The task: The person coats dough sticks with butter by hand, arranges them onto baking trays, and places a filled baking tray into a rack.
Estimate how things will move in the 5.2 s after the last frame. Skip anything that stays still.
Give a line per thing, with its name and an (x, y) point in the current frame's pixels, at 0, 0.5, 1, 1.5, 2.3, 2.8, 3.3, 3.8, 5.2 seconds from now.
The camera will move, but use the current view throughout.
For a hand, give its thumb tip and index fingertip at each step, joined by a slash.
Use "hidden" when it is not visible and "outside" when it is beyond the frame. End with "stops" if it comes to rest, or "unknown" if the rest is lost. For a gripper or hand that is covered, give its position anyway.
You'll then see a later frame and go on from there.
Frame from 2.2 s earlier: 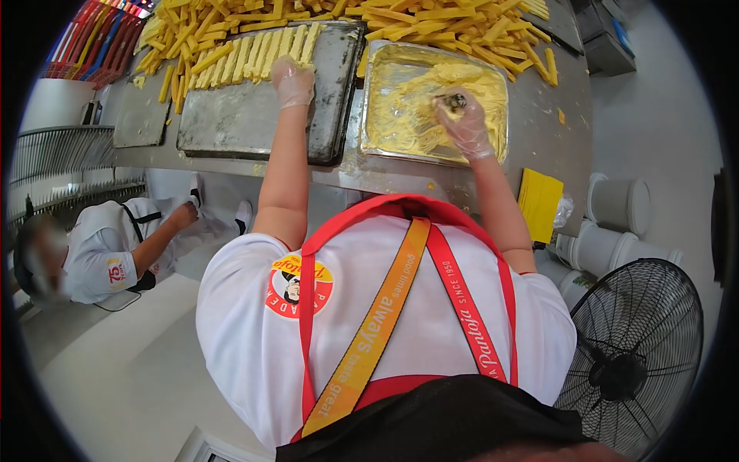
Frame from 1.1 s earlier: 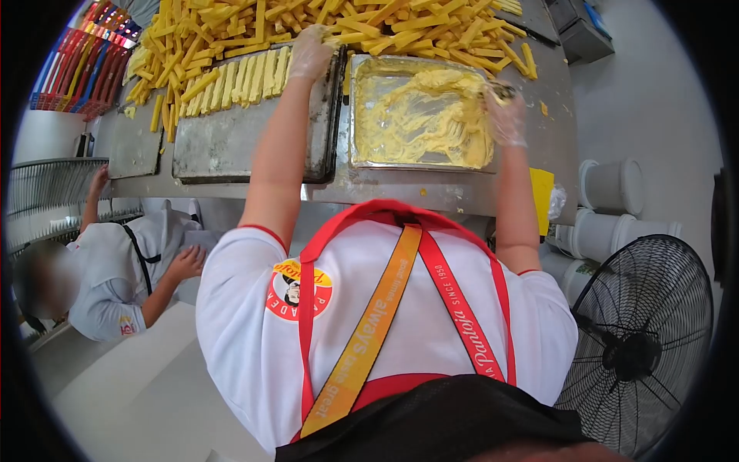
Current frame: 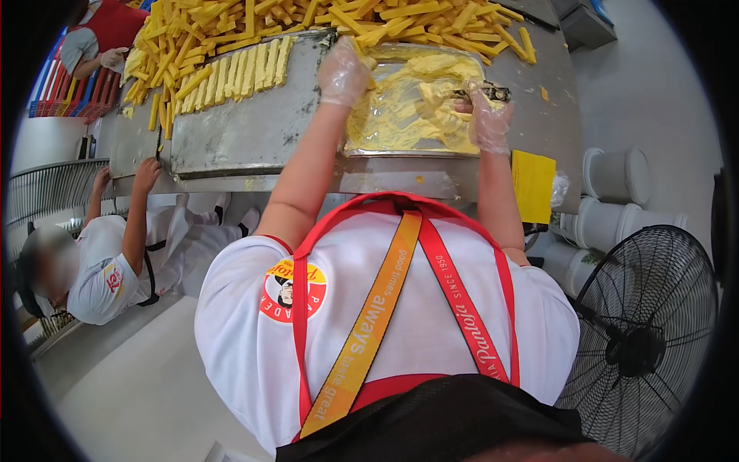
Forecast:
butter-smeared metal spreader: (485, 94) (488, 99) (446, 84) (456, 78) (454, 81) (456, 85) (396, 94) (411, 91) (492, 80)
yellow dough stick: (367, 58) (371, 62) (391, 89) (393, 86) (387, 88) (352, 69) (292, 57) stops
yellow dough stick: (194, 81) (194, 81) (194, 81) (194, 81) (194, 81) (194, 81) (194, 81) (200, 76) (389, 84)
left hand: (366, 64)/(351, 48) (360, 66)/(357, 55) (374, 97)/(379, 72) (370, 95)/(373, 72) (369, 98)/(363, 91) (337, 83)/(334, 79) (294, 74)/(283, 76) (194, 81)/(188, 75) (369, 88)/(371, 78)
right hand: (468, 84)/(469, 83) (471, 89)/(472, 89) (423, 88)/(422, 81) (438, 77)/(441, 72) (438, 81)/(443, 77) (441, 81)/(444, 78) (384, 99)/(387, 94) (404, 91)/(412, 84) (476, 73)/(481, 75)

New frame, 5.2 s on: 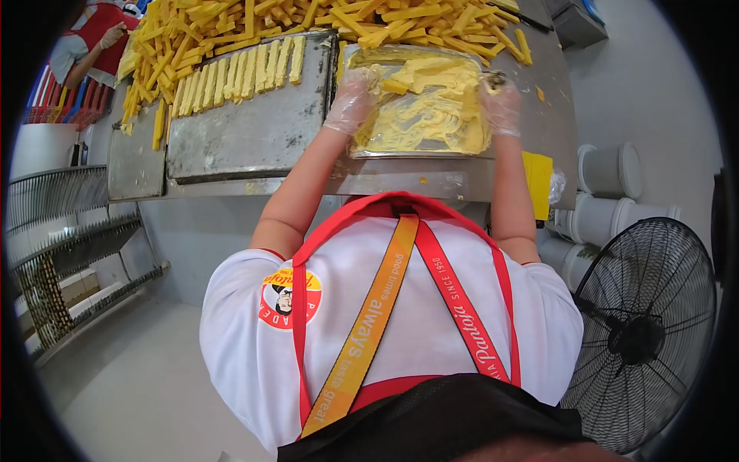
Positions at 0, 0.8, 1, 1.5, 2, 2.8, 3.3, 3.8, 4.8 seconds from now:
butter-smeared metal spreader: (494, 82) (468, 71) (463, 74) (463, 80) (464, 78) (458, 68) (455, 71) (466, 86) (473, 75)
yellow dough stick: (394, 85) (405, 86) (403, 88) (402, 86) (404, 87) (401, 84) (398, 88) (281, 59) (283, 63)
left hand: (374, 89)/(376, 80) (379, 91)/(382, 72) (381, 94)/(384, 77) (375, 99)/(371, 92) (384, 95)/(383, 82) (380, 101)/(379, 87) (374, 98)/(367, 94) (303, 84)/(300, 77) (267, 29)/(259, 23)
right hand: (478, 75)/(483, 77) (451, 70)/(454, 66) (450, 74)/(449, 71) (446, 76)/(450, 74) (448, 72)/(454, 66) (441, 64)/(442, 64) (440, 67)/(443, 65) (450, 84)/(455, 85) (449, 74)/(452, 75)

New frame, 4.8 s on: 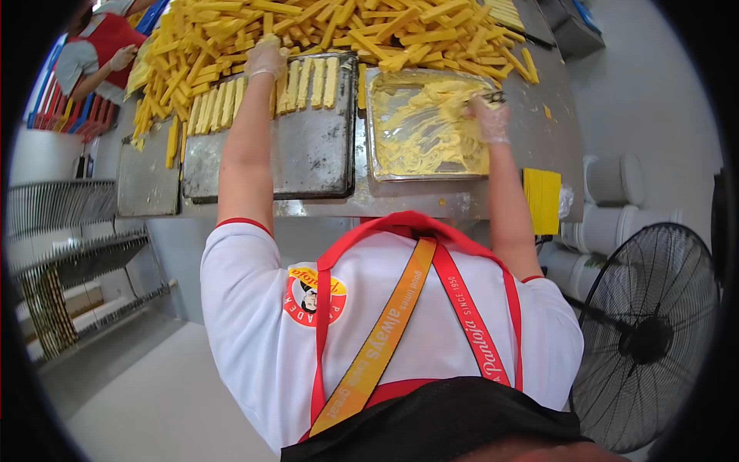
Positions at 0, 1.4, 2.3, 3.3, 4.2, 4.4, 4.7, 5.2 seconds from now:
butter-smeared metal spreader: (488, 98) (466, 120) (489, 112) (488, 95) (485, 106) (486, 107) (489, 114) (448, 125)
yellow dough stick: (275, 49) (430, 116) (432, 114) (432, 120) (426, 121) (413, 123) (206, 152) (188, 162)
left hand: (285, 49)/(277, 42) (416, 123)/(417, 94) (405, 128)/(401, 114) (406, 137)/(417, 126) (400, 133)/(399, 128) (383, 133)/(378, 128) (212, 175)/(205, 171) (195, 175)/(179, 178)
right hand: (466, 98)/(468, 99) (455, 120)/(458, 111) (473, 110)/(474, 106) (469, 95)/(472, 96) (468, 103)/(471, 96) (468, 105)/(477, 100) (472, 111)/(478, 104) (438, 128)/(442, 120)

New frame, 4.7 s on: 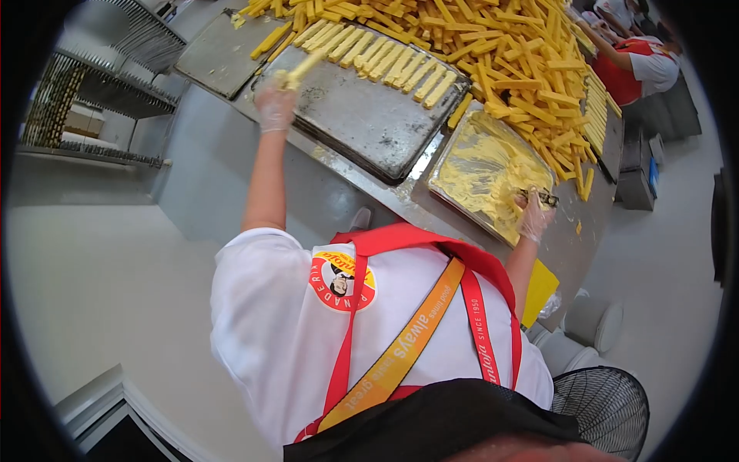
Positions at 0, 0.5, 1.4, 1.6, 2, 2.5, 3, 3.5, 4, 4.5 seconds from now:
butter-smeared metal spreader: (542, 198) (509, 184) (541, 185) (566, 198) (560, 207) (543, 197) (546, 200) (547, 201) (544, 203) (537, 199)
yellow dough stick: (305, 66) (279, 63) stops
yellow dough stick: hidden hidden (512, 115) (518, 121) (500, 179) (502, 178) (506, 181) (494, 174) (398, 92) (286, 69)
left hand: (295, 88)/(290, 81) (276, 78)/(261, 71) (494, 103)/(496, 98) (489, 119)/(490, 112) (479, 164)/(489, 160) (482, 165)/(497, 148) (480, 166)/(491, 154) (472, 164)/(467, 155) (374, 108)/(370, 98) (270, 89)/(265, 87)
right hand: (532, 186)/(538, 184) (501, 181)/(507, 177) (528, 183)/(533, 178) (556, 187)/(561, 186) (550, 196)/(554, 193) (531, 189)/(532, 186) (536, 191)/(537, 191) (539, 190)/(541, 187) (536, 191)/(536, 192) (527, 188)/(532, 186)

